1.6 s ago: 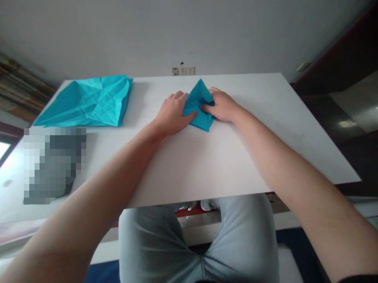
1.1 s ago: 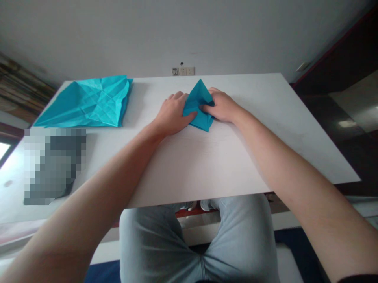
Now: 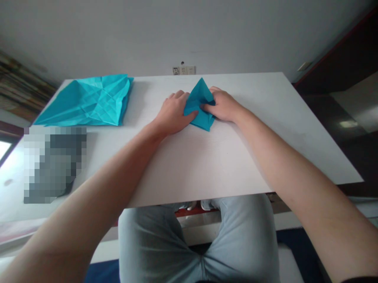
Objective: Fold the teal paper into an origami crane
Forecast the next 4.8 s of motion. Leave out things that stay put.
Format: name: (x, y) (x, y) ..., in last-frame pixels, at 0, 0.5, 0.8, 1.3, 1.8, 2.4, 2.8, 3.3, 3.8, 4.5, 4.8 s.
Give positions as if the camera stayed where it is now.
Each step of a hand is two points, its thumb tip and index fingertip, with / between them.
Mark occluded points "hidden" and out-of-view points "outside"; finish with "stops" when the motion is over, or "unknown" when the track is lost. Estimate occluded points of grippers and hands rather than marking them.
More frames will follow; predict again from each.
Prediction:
left hand: (194, 115)/(195, 103) (194, 113)/(195, 103) (194, 112)/(194, 103) (194, 112)/(194, 103) (193, 112)/(192, 104) (185, 109)/(190, 104) (183, 111)/(190, 106) (185, 106)/(188, 104) (184, 89)/(184, 95) (187, 96)/(184, 96) unknown
right hand: (196, 109)/(198, 105) (195, 109)/(199, 106) (196, 109)/(199, 105) (197, 109)/(200, 106) (195, 109)/(199, 105) (198, 107)/(199, 105) (202, 108)/(202, 106) (202, 109)/(200, 103) (201, 88)/(207, 98) (199, 94)/(202, 97) (202, 92)/(201, 95)

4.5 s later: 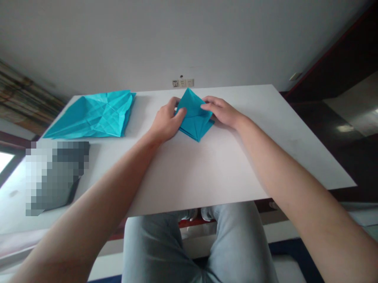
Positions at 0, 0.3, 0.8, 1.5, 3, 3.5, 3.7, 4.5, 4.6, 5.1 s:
folded teal origami paper: (194, 116) (192, 116) (193, 120) (195, 115) (196, 117) (198, 119) (197, 119) (200, 126) (201, 127) (203, 128)
right hand: (196, 107)/(199, 109) (199, 105)/(198, 107) (194, 113)/(196, 111) (199, 104)/(204, 101) (200, 109)/(200, 104) (197, 107)/(198, 107) (195, 112)/(197, 106) (200, 116)/(201, 105) (202, 116)/(201, 108) (200, 117)/(196, 112)

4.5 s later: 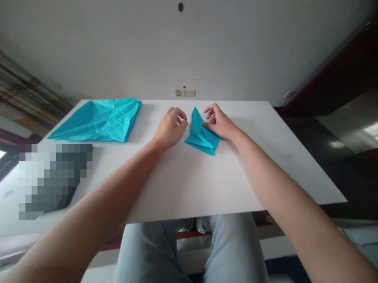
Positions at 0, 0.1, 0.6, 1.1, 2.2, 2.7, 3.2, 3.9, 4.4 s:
folded teal origami paper: (201, 135) (201, 136) (204, 137) (203, 141) (196, 148) (195, 152) (196, 147) (190, 146) (203, 140)
left hand: (183, 122)/(186, 121) (188, 126)/(189, 123) (201, 141)/(200, 122) (197, 123)/(191, 114) (194, 108)/(190, 116) (202, 110)/(198, 113) (200, 107)/(199, 120) (190, 103)/(185, 115) (194, 131)/(192, 131)
right hand: (201, 126)/(203, 116) (203, 126)/(203, 119) (201, 127)/(198, 122) (195, 123)/(196, 119) (189, 123)/(203, 129) (189, 121)/(202, 130) (192, 110)/(205, 125) (184, 129)/(193, 133) (199, 127)/(202, 121)

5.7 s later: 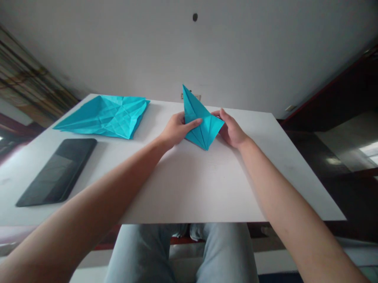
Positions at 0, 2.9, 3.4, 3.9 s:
folded teal origami paper: (200, 122) (189, 135) (197, 135) (201, 135)
right hand: (216, 113)/(207, 118) (193, 141)/(191, 129) (198, 134)/(196, 127) (206, 126)/(203, 127)

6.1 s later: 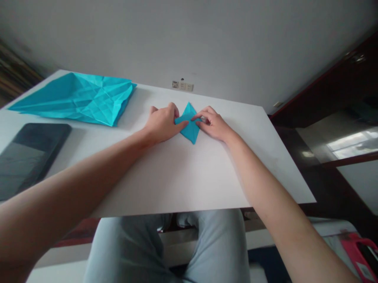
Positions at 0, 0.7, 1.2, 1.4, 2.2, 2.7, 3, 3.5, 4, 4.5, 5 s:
folded teal origami paper: (189, 123) (191, 124) (192, 123) (192, 123) (192, 123) (192, 123) (191, 123) (192, 125) (194, 125) (192, 128) (196, 129)
left hand: (187, 123)/(179, 117) (194, 131)/(196, 121) (193, 132)/(189, 118) (195, 135)/(189, 123) (195, 134)/(192, 117) (195, 133)/(194, 116) (187, 127)/(189, 118) (183, 129)/(189, 122) (186, 126)/(189, 122) (179, 124)/(185, 121) (184, 125)/(185, 120)
right hand: (196, 124)/(191, 121) (193, 125)/(191, 120) (194, 125)/(197, 117) (194, 125)/(197, 120) (193, 124)/(196, 121) (192, 117)/(196, 121) (191, 126)/(197, 122) (199, 133)/(199, 126) (199, 122)/(205, 123) (197, 129)/(199, 126) (200, 121)/(203, 119)

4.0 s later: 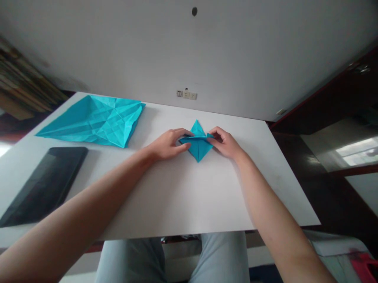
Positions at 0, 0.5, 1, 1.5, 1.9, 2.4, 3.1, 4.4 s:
left hand: (191, 145)/(193, 139) (184, 141)/(190, 137) (189, 142)/(190, 137) (188, 141)/(193, 133) (186, 138)/(196, 134) (190, 147)/(200, 133) (197, 151)/(203, 136) (197, 143)/(201, 129)
right hand: (203, 140)/(208, 139) (201, 145)/(203, 143) (204, 138)/(207, 135) (207, 135)/(207, 134) (211, 127)/(213, 131) (207, 140)/(210, 133) (201, 142)/(205, 133) (202, 145)/(195, 141)

